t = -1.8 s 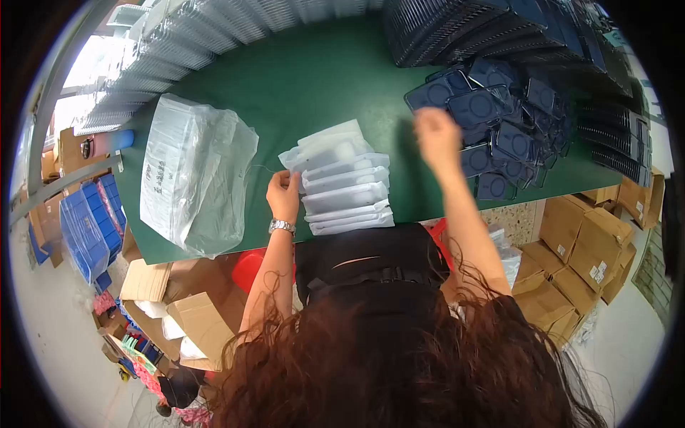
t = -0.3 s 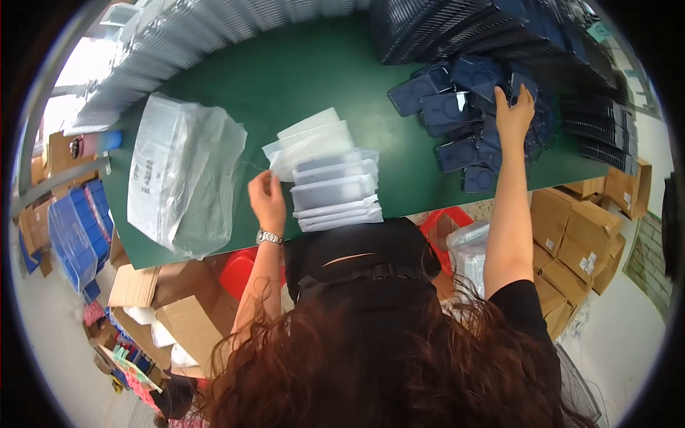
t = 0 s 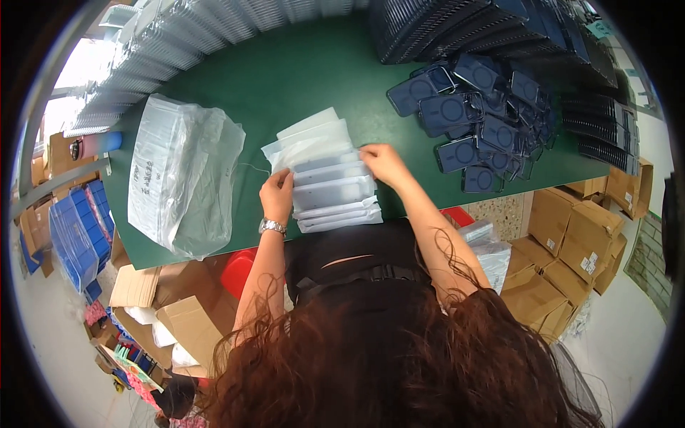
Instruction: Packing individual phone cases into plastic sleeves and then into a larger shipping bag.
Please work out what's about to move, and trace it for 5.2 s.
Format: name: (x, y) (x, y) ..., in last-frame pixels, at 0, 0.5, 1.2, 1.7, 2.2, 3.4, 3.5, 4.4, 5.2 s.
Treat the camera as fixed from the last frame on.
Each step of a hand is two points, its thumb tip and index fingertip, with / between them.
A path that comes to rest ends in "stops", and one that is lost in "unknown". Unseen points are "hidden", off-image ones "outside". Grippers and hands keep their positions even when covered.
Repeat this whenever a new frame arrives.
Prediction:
navy phone case: hidden hidden (311, 176) (303, 178) (360, 144) (429, 91) (429, 91) (429, 91) hidden
left hand: (289, 174)/(286, 171) (273, 178)/(271, 177) (283, 183)/(276, 183) (268, 184)/(269, 186) (267, 183)/(268, 186) (286, 194)/(286, 197) (289, 191)/(291, 193) (293, 200)/(292, 200) (278, 202)/(279, 206)
right hand: (360, 155)/(359, 152) (339, 167)/(342, 159) (407, 118)/(407, 115) (357, 166)/(354, 158) (399, 135)/(401, 127) (390, 158)/(390, 154) (383, 160)/(380, 153) (397, 161)/(394, 161) (368, 174)/(368, 168)

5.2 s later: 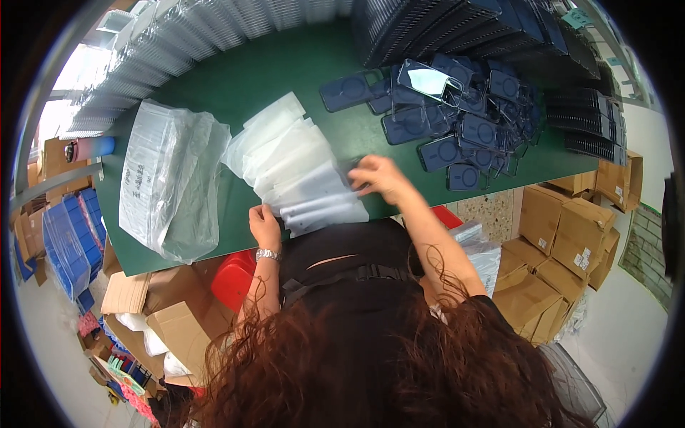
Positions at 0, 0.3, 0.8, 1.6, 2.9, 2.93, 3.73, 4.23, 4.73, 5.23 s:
large clear plastic bag with handwriting: (171, 180) (171, 180) (171, 180) (171, 180) (171, 180) (171, 180) (171, 180) (171, 180) (187, 179) (144, 179)
stack of frosted plastic sleeves: (278, 150) (278, 150) (278, 150) (278, 150) (278, 150) (278, 150) (280, 159) (269, 163) (287, 164) (287, 164)
navy phone case: (326, 180) (452, 109) (463, 103) (463, 103) (463, 103) (463, 103) hidden hidden hidden hidden
navy phone case: hidden (317, 208) (315, 209) (338, 182) (459, 111) (459, 111) hidden hidden hidden hidden
navy phone case: hidden hidden hidden (325, 213) (376, 164) (389, 150) hidden hidden hidden hidden
left hand: (266, 204)/(266, 208) (265, 204)/(263, 205) (282, 205)/(281, 207) (265, 208)/(263, 210) (275, 213)/(275, 216) (276, 213)/(274, 215) (302, 201)/(305, 169) (281, 213)/(254, 176) (133, 225)/(131, 219) (124, 263)/(127, 257)
right hand: (353, 172)/(353, 167) (487, 100)/(482, 98) (344, 189)/(343, 186) (363, 173)/(362, 172) (409, 151)/(409, 139) (426, 142)/(427, 130) (264, 122)/(257, 100) (205, 102)/(213, 87) (163, 92)/(178, 82) (145, 80)/(148, 84)

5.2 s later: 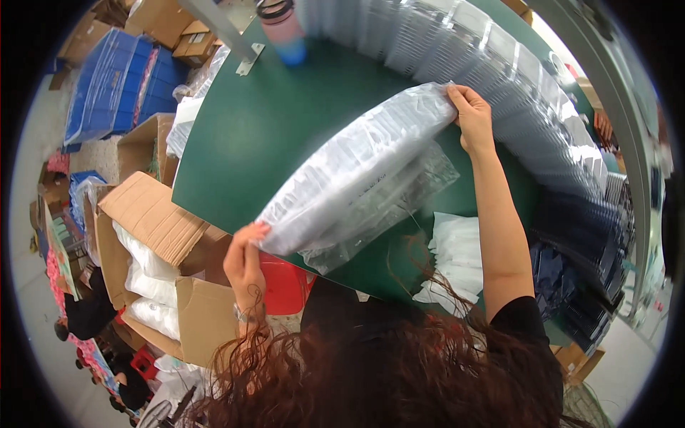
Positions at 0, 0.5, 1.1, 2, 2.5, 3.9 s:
large clear plastic bag with handwriting: (359, 171) (414, 231) (440, 249) (357, 165) (274, 155) (284, 160)
long bundle of sleeved phone cases: hidden hidden hidden (389, 209) (379, 245) (395, 248)
left hand: (248, 238)/(259, 233) (285, 351)/(295, 339) (279, 379)/(288, 362) (338, 258)/(330, 243) (270, 221)/(286, 214) (384, 301)/(382, 286)
right hand: (447, 87)/(440, 89) (526, 113)/(516, 108) (566, 131)/(557, 125) (471, 133)/(466, 132) (372, 99)/(383, 102) (406, 207)/(423, 192)

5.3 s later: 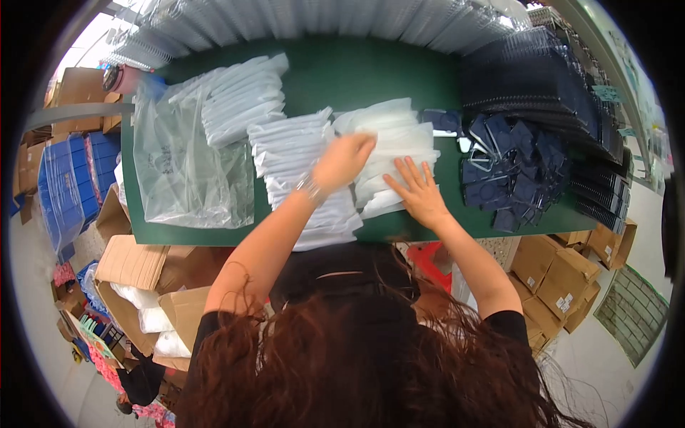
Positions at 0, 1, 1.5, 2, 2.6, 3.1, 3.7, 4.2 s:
large clear plastic bag with handwriting: (193, 160) (182, 170) (169, 162) (188, 148) (189, 165) (173, 137) stops
stack of frosted plastic sleeves: (391, 155) (331, 110) (152, 177) (151, 149) (157, 146) stops
short bundle of sleeved phone cases: (244, 100) (244, 100) (244, 100) (244, 100) (255, 85) (270, 73) (297, 68) (287, 61)
navy phone case: hidden hidden hidden hidden hidden (276, 61) (297, 58) (423, 71)
left hand: (372, 154)/(366, 157) (208, 191)/(205, 192) (184, 208)/(185, 206) (123, 163)/(116, 166) (128, 141)/(128, 143) (237, 70)/(235, 57) (252, 62)/(252, 64) (246, 58)/(248, 57)
right hand: (408, 196)/(387, 174) (349, 151)/(347, 114) (177, 178)/(157, 162) (177, 139)/(162, 110) (232, 114)/(238, 74) (320, 57)/(315, 57) (326, 63)/(326, 63) (430, 71)/(437, 66)

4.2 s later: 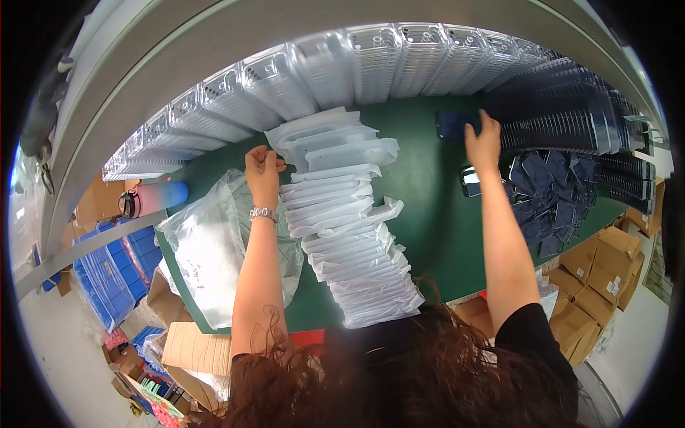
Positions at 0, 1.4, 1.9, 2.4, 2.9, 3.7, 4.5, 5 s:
navy phone case: (342, 156) (329, 156) (391, 130) (464, 113) hidden hidden hidden hidden
navy phone case: hidden hidden (330, 159) (332, 154) (396, 133) (449, 117) stops
navy phone case: hidden hidden hidden hidden hidden (323, 163) (473, 162) (473, 162)
left hand: (272, 150)/(273, 146) (285, 155)/(288, 154) (277, 160)/(278, 163) (298, 160)/(296, 161) (278, 163)/(277, 162) (287, 171)/(286, 171) (284, 191)/(282, 177) (280, 178)/(280, 181)
right hand: (464, 123)/(470, 115) (369, 140)/(363, 136) (408, 130)/(411, 127) (381, 147)/(380, 144) (428, 131)/(429, 128) (357, 159)/(358, 156) (405, 170)/(403, 163) (356, 169)/(358, 161)

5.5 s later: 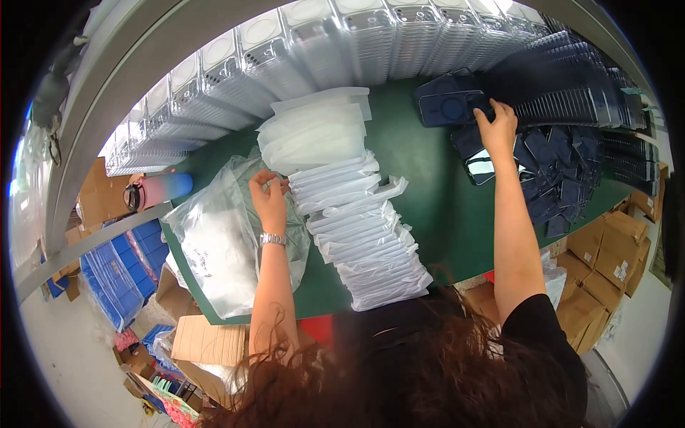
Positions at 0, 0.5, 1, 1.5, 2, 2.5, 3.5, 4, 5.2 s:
navy phone case: hidden (327, 169) (325, 160) (330, 155) (440, 114) (426, 124) stops
navy phone case: hidden hidden hidden hidden hidden (332, 167) (480, 152) (482, 167) (482, 167)
navy phone case: hidden hidden hidden hidden hidden hidden hidden (335, 174) (465, 143)
left hand: (275, 177)/(272, 171) (286, 176)/(288, 170) (289, 172)/(287, 167) (286, 169)/(286, 171) (278, 173)/(280, 170) (298, 183)/(296, 174) (290, 187)/(285, 182) (295, 183)/(293, 175) (299, 194)/(297, 184)
right hand: (482, 106)/(489, 99) (362, 153)/(356, 145) (353, 150)/(355, 144) (368, 150)/(369, 142) (464, 113)/(470, 102) (367, 156)/(366, 146) (497, 133)/(504, 122) (371, 158)/(365, 153) (374, 165)/(367, 161)

